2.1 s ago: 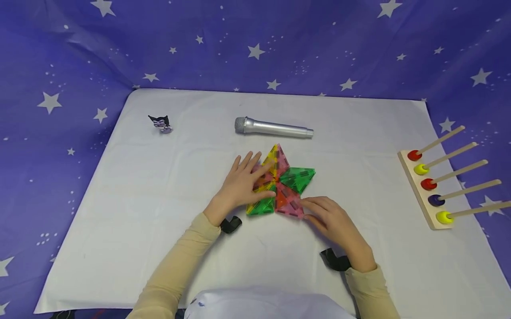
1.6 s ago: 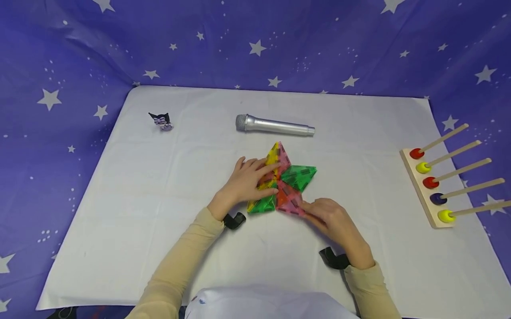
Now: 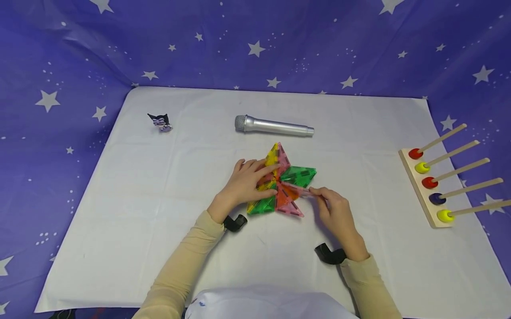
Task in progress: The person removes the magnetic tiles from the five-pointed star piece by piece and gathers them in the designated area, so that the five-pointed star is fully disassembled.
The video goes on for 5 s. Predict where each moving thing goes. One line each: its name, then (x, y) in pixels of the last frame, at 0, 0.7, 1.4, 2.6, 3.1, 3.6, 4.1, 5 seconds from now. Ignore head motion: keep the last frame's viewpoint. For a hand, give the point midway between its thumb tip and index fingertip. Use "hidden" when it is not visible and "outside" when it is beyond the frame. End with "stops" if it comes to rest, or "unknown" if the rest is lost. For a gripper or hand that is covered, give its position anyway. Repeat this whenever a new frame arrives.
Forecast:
pink triangular magnetic tile: (297, 190) (303, 185) (364, 159) (368, 158) stops
right hand: (313, 194) (318, 189) (377, 168) (382, 167) (324, 190) (296, 208) stops

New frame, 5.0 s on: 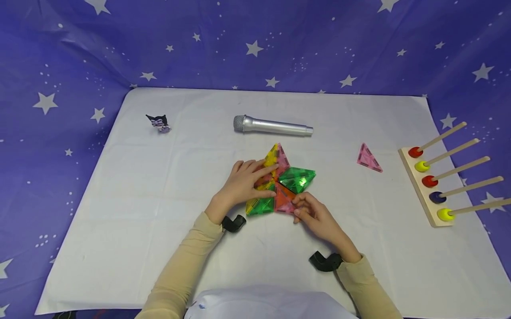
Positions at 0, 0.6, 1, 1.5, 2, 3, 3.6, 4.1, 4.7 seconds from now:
pink triangular magnetic tile: (283, 204) (284, 204) (284, 204) (284, 203) (295, 188) (340, 157) stops
right hand: (294, 209) (294, 210) (294, 209) (295, 208) (307, 198) (346, 162) (348, 161) (339, 174) (299, 208)

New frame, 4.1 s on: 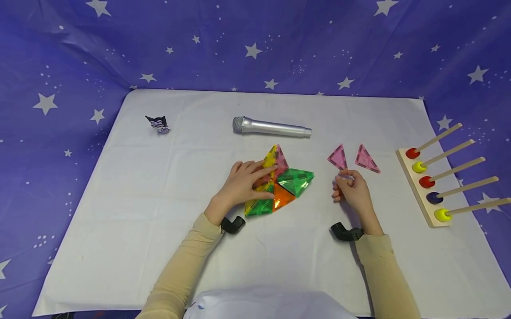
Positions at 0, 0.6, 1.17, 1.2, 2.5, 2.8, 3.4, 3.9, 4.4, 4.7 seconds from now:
orange triangular magnetic tile: (282, 198) (282, 198) (282, 198) (282, 198) (282, 195) (282, 194) (282, 194) (282, 197) (302, 184) (320, 161)
right hand: (337, 175) (297, 209) (294, 209) (294, 209) (289, 207) (290, 204) (286, 199) (287, 200) (306, 186) (324, 163)

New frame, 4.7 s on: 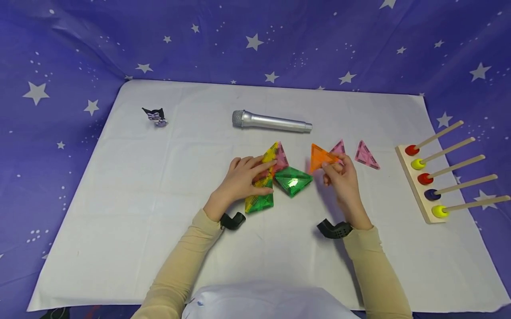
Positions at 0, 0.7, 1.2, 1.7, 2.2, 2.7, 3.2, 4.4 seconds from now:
orange triangular magnetic tile: (321, 158) (306, 153) stops
green triangular magnetic tile: (263, 201) (263, 201) (263, 201) (263, 201) (264, 200) (264, 200) (264, 200) (322, 193)
right hand: (325, 159) (311, 152) (314, 157) (275, 195) (265, 196) (263, 196) (265, 197) (326, 192)

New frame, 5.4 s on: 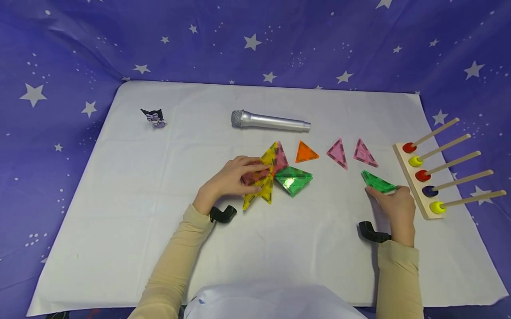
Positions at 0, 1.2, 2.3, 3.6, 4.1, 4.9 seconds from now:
yellow triangular magnetic tile: (252, 195) (252, 195) (254, 192) (252, 196) (310, 181) (343, 187)
left hand: (263, 179) (263, 178) (254, 168) stops
right hand: (385, 190) (310, 181) (257, 191) (256, 198) (317, 182) (350, 184)

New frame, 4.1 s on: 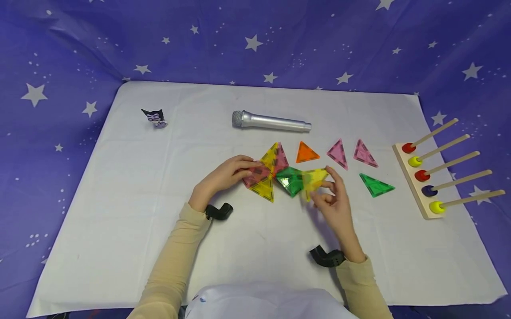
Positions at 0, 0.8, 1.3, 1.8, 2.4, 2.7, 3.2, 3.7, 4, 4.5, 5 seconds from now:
yellow triangular magnetic tile: (312, 181) (344, 187) stops
yellow triangular magnetic tile: (264, 188) (264, 188) (264, 188) (264, 188) (263, 188) (262, 189) (259, 195) (306, 181) (330, 179) (319, 178) (317, 179)
right hand: (318, 182) (350, 184) (348, 181) (296, 189) (264, 193) (262, 192) (262, 195) (309, 185) (331, 179) (319, 181) (318, 181)

